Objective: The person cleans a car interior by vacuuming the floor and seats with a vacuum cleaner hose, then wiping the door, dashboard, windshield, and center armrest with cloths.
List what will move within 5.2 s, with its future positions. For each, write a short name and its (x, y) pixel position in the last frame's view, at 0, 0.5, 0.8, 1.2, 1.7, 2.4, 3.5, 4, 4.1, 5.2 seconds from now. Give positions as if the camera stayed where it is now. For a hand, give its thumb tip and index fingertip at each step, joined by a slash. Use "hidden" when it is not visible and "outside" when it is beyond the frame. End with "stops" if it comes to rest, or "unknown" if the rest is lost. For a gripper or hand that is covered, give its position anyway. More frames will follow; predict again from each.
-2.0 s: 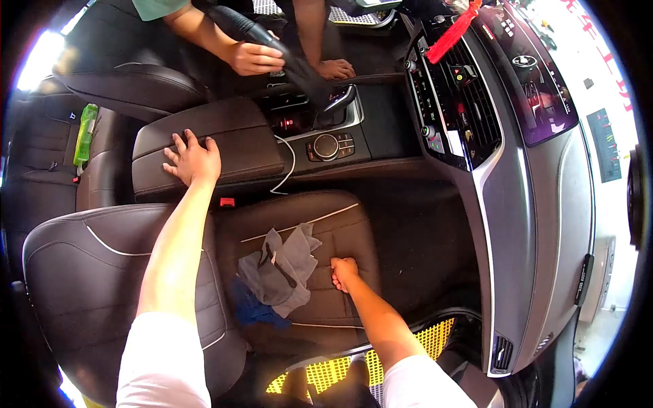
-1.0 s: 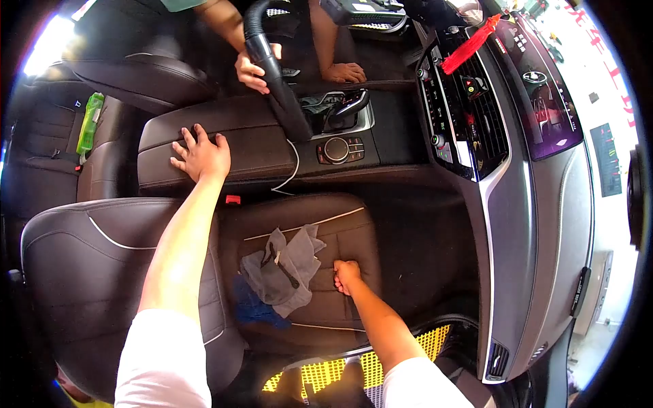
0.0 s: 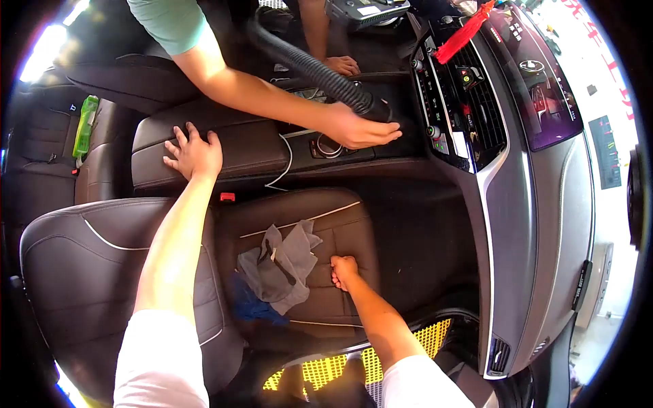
black ribbed vacuum hose with nozzle: (320, 73) (320, 73) (320, 73) (320, 73) (320, 73) (343, 345) (367, 291) (346, 323) (341, 321) (374, 311)
right hand: (331, 262)/(335, 267) (331, 262)/(334, 267) (331, 262)/(335, 267) (331, 262)/(335, 266) (342, 232)/(373, 201) (360, 387)/(374, 375) (431, 304)/(441, 292) (386, 337)/(394, 322) (388, 340)/(394, 325) (391, 333)/(398, 311)

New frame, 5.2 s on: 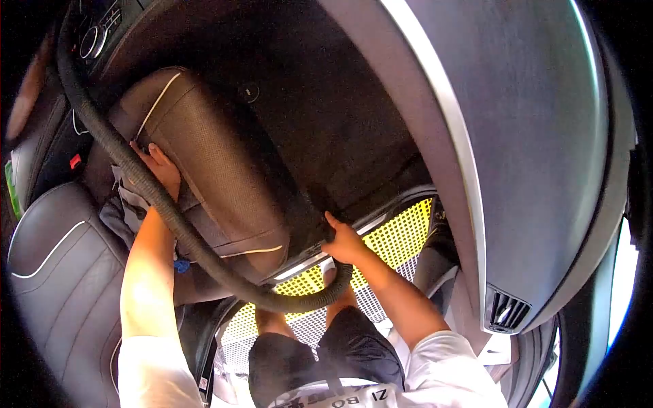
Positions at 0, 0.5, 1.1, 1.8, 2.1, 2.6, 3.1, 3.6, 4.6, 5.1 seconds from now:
black ribbed vacuum hose with nozzle: (196, 245) (189, 231) (169, 237) (169, 242) (167, 233) (132, 278) (162, 287) (187, 285) (231, 172) (224, 188)
right hand: (326, 243)/(330, 206) (324, 239)/(321, 202) (271, 147)/(251, 123) (292, 149)/(285, 107) (259, 111)/(252, 84) (294, 207)/(274, 172) (321, 250)/(308, 215) (339, 236)/(338, 207) (389, 149)/(401, 140) (374, 147)/(390, 134)

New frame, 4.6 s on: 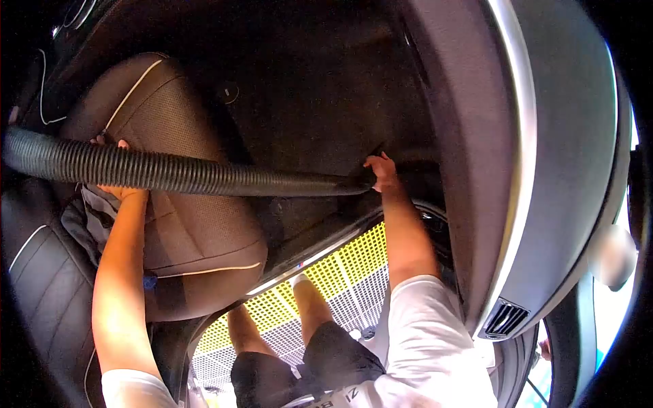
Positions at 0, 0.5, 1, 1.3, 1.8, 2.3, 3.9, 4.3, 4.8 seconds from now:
black ribbed vacuum hose with nozzle: (204, 177) (197, 196) (199, 182) (192, 274) (195, 238) (221, 229) (249, 136) (242, 150) (236, 167)
right hand: (367, 162)/(379, 154) (354, 160)/(371, 147) (354, 132)/(366, 116) (329, 168)/(344, 135) (347, 169)/(362, 154) (342, 148)/(356, 131) (384, 149)/(405, 146) (412, 139)/(438, 136) (392, 114)/(408, 106)

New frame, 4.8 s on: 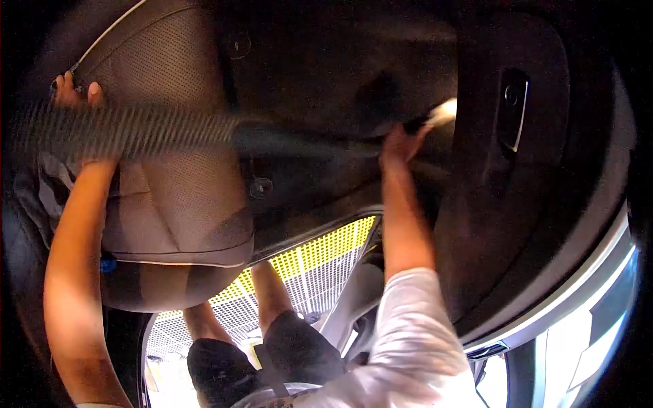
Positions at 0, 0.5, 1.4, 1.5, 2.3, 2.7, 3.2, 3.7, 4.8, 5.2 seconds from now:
black ribbed vacuum hose with nozzle: (214, 133) (191, 249) (146, 262) (140, 271) (94, 271) (109, 272) (131, 233) (89, 336) (79, 376) (115, 348)
left hand: (91, 83)/(68, 71) (95, 85)/(67, 72) (96, 87)/(65, 74) (96, 84)/(66, 70) (98, 82)/(68, 72) (99, 76)/(69, 68) (91, 160)/(74, 124) outside/(132, 403) outside outside
right hand: (400, 118)/(415, 114) (359, 136)/(387, 130) (348, 49)/(362, 51) (335, 59)/(358, 54) (250, 75)/(235, 32) (277, 213)/(257, 176) (310, 253)/(314, 219) (196, 318)/(184, 293) (167, 307)/(164, 297) (280, 275)/(274, 266)

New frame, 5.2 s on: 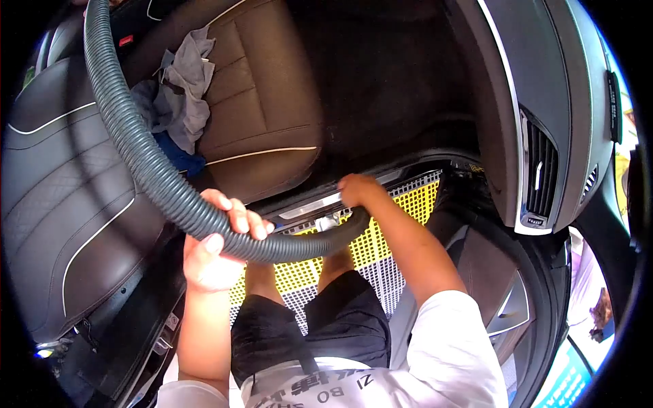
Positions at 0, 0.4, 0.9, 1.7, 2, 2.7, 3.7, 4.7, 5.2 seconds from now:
black ribbed vacuum hose with nozzle: (182, 204) (191, 193) (181, 209) (290, 379) outside outside outside outside hidden
left hand: (213, 241)/(227, 201) (234, 229)/(251, 199) (225, 253)/(239, 218) outside/(274, 395) outside unknown
right hand: (351, 199)/(346, 195) (337, 201)/(328, 190) (329, 188)/(325, 175) (341, 326)/(350, 292) (325, 363)/(339, 358) outside outside outside outside

